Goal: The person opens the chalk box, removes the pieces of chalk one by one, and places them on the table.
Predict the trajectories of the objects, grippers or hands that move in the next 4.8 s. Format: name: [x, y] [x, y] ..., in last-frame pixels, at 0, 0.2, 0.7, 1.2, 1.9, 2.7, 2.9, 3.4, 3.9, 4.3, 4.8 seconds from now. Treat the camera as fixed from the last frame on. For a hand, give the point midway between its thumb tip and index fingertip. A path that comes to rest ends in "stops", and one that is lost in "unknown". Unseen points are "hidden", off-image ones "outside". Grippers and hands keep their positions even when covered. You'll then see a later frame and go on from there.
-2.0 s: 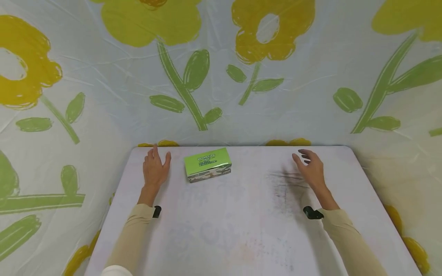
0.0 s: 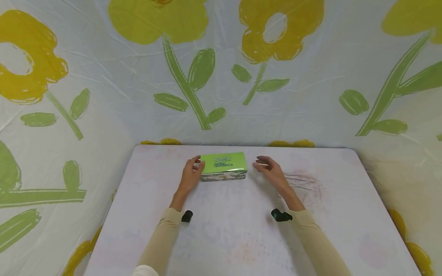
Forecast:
green cardboard chalk box: [223, 166] [226, 168] [230, 171] [231, 175] [234, 179] [234, 181] stops
left hand: [209, 159] [213, 160] [219, 167] [220, 173] [222, 177] [224, 181] stops
right hand: [263, 161] [260, 162] [256, 167] [257, 170] [260, 176] [252, 181] [249, 182] stops

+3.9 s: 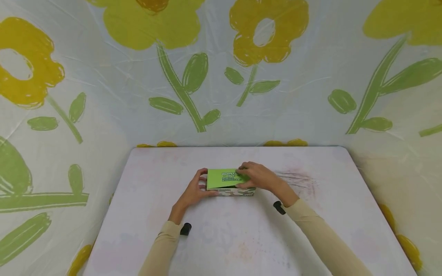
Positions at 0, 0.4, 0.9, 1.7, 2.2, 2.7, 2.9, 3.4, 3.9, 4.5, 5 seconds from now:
right hand: [244, 180] [244, 179] [243, 178] [259, 170] [262, 168] [261, 163] [260, 162] [259, 164] [258, 166] [260, 167] [259, 177]

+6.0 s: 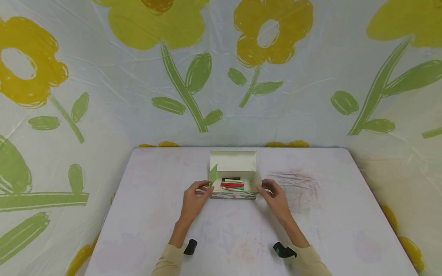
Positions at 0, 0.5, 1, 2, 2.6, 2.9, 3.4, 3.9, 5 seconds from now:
left hand: [219, 185] [215, 187] [213, 191] [214, 192] [221, 193] [224, 193] stops
right hand: [266, 185] [270, 189] [268, 191] [268, 193] [259, 197] [254, 190] [243, 180] [238, 183] [242, 181]

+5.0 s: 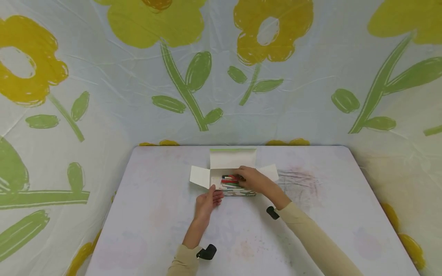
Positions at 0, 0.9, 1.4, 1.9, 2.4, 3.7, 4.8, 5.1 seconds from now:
red chalk stick: [234, 179] [262, 166] [280, 163] [289, 172] [284, 181] stops
right hand: [243, 180] [269, 168] [287, 164] [296, 173] [291, 181] [290, 166] [253, 170] [244, 177]

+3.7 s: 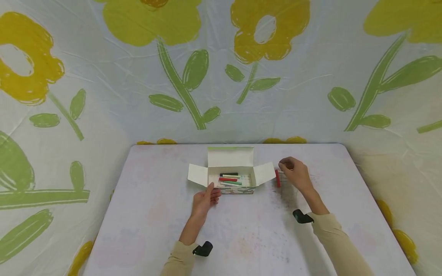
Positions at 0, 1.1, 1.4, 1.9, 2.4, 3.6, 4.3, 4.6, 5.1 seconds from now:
red chalk stick: [228, 179] [228, 179] [228, 179] [228, 179] [225, 179] [229, 180] [245, 168] [254, 162] [274, 157]
right hand: [287, 164] [251, 168] [241, 175] [236, 179] [233, 181] [237, 182] [251, 169] [259, 163] [280, 156]

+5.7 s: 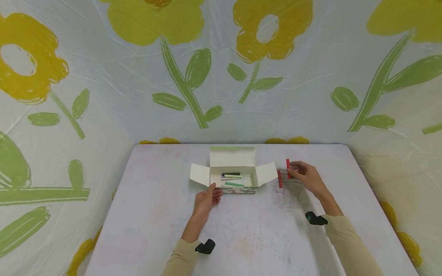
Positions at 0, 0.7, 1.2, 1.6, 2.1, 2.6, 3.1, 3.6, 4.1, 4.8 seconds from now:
red chalk stick: [288, 169] [287, 179] stops
right hand: [296, 167] [295, 177] [295, 177] [295, 169] [288, 159] [271, 158] [251, 169] [242, 178] [240, 184] [240, 179]

